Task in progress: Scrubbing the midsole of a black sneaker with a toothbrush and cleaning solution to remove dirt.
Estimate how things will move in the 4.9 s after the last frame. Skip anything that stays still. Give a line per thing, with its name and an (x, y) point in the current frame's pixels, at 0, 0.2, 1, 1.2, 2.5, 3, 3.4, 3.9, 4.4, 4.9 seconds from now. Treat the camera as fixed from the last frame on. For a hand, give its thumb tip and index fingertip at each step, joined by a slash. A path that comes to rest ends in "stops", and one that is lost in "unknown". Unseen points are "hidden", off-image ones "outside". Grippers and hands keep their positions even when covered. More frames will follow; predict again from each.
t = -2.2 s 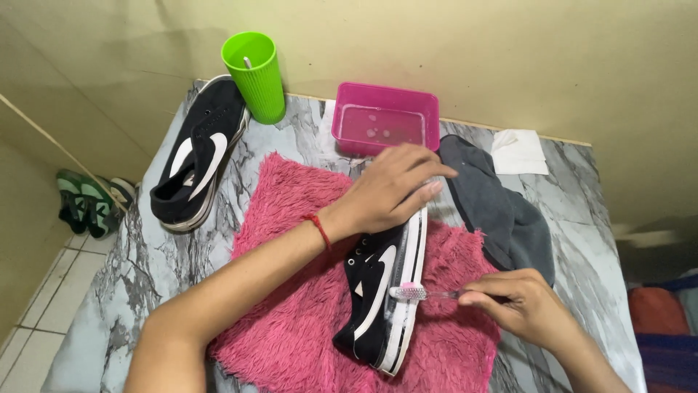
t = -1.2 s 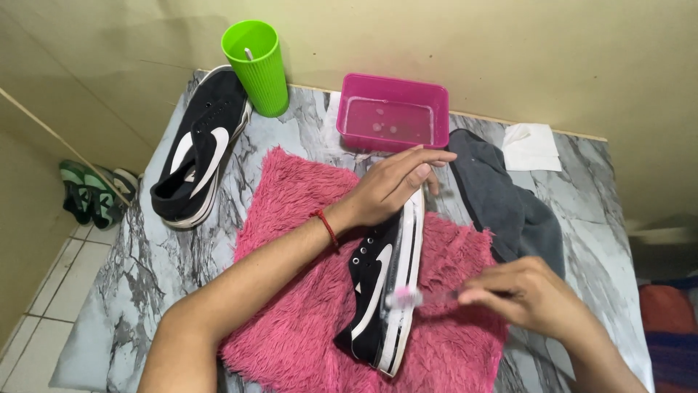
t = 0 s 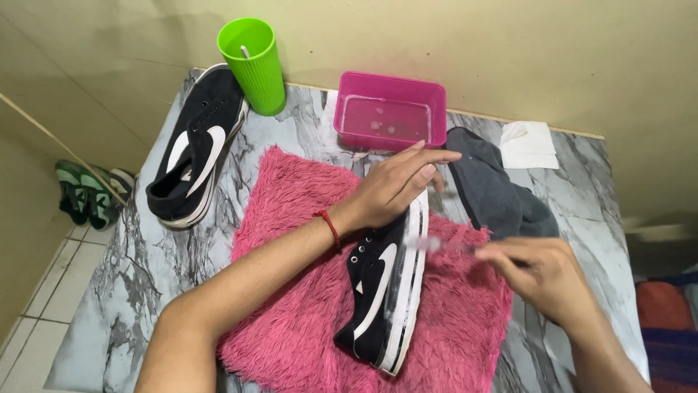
clear toothbrush with pink and white bristles: (457, 249) (461, 221) (443, 320) (442, 294) (456, 225) (456, 241) (455, 228) (465, 221) (452, 265) (453, 252)
right hand: (484, 259)/(475, 253) (482, 237)/(478, 229) (461, 327)/(459, 317) (464, 303)/(458, 293) (474, 235)/(466, 229) (477, 256)/(470, 245) (479, 243)/(470, 235) (485, 242)/(482, 231) (474, 276)/(466, 266) (473, 264)/(469, 251)

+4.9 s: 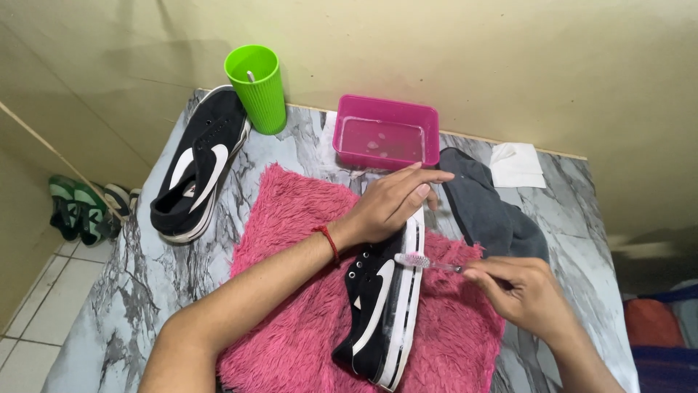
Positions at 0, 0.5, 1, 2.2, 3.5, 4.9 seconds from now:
clear toothbrush with pink and white bristles: (447, 267) (449, 260) (455, 254) (459, 245) (451, 253) (453, 245)
right hand: (467, 279)/(463, 267) (470, 273)/(466, 264) (475, 270)/(470, 260) (482, 260)/(482, 255) (479, 266)/(468, 257) (471, 264)/(470, 249)

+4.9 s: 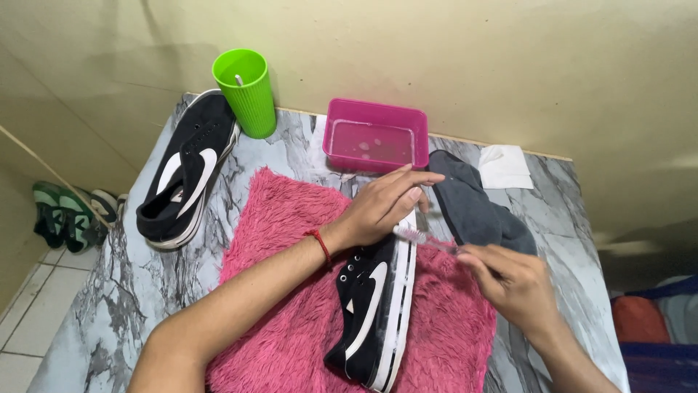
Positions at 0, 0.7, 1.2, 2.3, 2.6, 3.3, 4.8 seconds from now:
clear toothbrush with pink and white bristles: (444, 247) (440, 270) (442, 260) (443, 280) (435, 278) (437, 280) (442, 236)
right hand: (461, 266)/(461, 250) (460, 287)/(452, 274) (462, 277)/(455, 262) (467, 292)/(456, 282) (459, 286)/(447, 282) (457, 293)/(445, 285) (465, 250)/(456, 246)

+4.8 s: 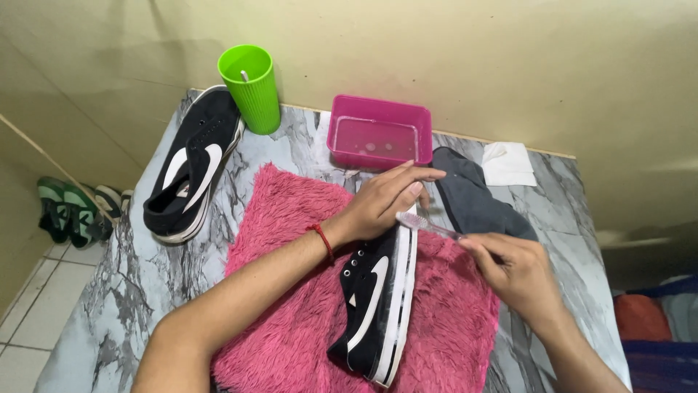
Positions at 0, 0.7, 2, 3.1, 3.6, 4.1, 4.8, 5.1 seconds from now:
clear toothbrush with pink and white bristles: (445, 233) (445, 253) (446, 267) (442, 279) (440, 284) (436, 287) (436, 283) (433, 295)
right hand: (468, 246)/(459, 242) (468, 267)/(459, 259) (464, 286)/(459, 271) (461, 289)/(454, 281) (461, 295)/(450, 286) (459, 298)/(447, 290) (463, 290)/(452, 286) (455, 305)/(444, 300)

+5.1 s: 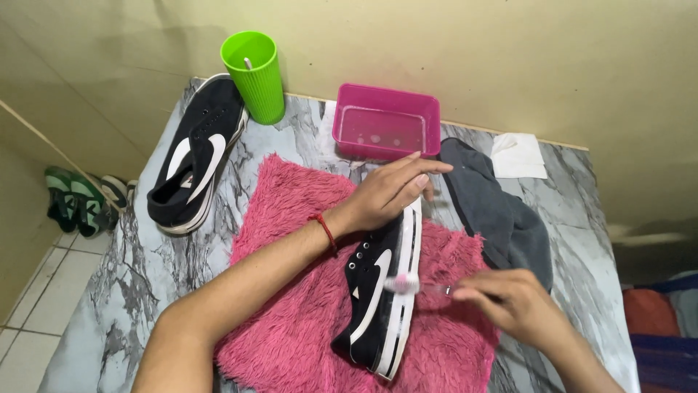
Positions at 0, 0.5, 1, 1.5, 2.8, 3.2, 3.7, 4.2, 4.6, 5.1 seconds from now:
clear toothbrush with pink and white bristles: (437, 289) (441, 280) (445, 241) (450, 251) (456, 234) (461, 227) (464, 253) (465, 243) (465, 241) (462, 238)
right hand: (460, 300)/(449, 294) (465, 291)/(455, 284) (470, 253)/(462, 250) (474, 265)/(464, 255) (478, 254)/(470, 243) (486, 246)/(478, 237) (486, 272)/(480, 262) (490, 264)/(480, 256) (490, 259)/(484, 252) (485, 255)/(474, 249)

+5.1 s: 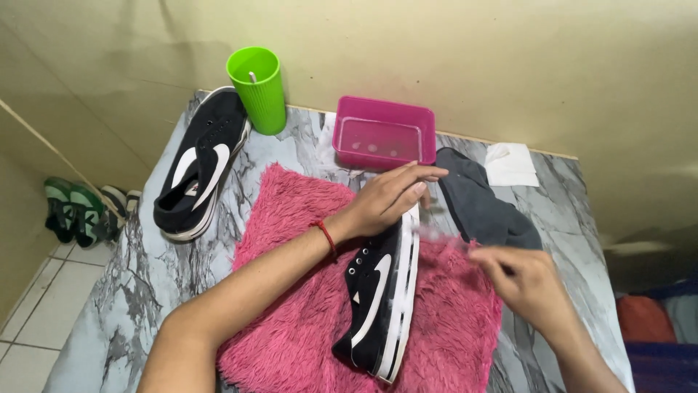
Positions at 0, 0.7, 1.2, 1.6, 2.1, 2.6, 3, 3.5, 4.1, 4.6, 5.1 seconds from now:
clear toothbrush with pink and white bristles: (458, 243) (455, 252) (447, 269) (447, 259) (451, 242) (452, 239) (441, 291) (447, 250) (458, 245) (440, 289) (437, 320)
right hand: (480, 260)/(470, 254) (476, 263)/(466, 261) (468, 283)/(460, 275) (469, 274)/(462, 265) (469, 260)/(463, 247) (470, 255)/(465, 244) (459, 300)/(457, 293) (466, 261)/(460, 252) (480, 256)/(467, 256) (464, 294)/(452, 291) (456, 324)/(451, 326)

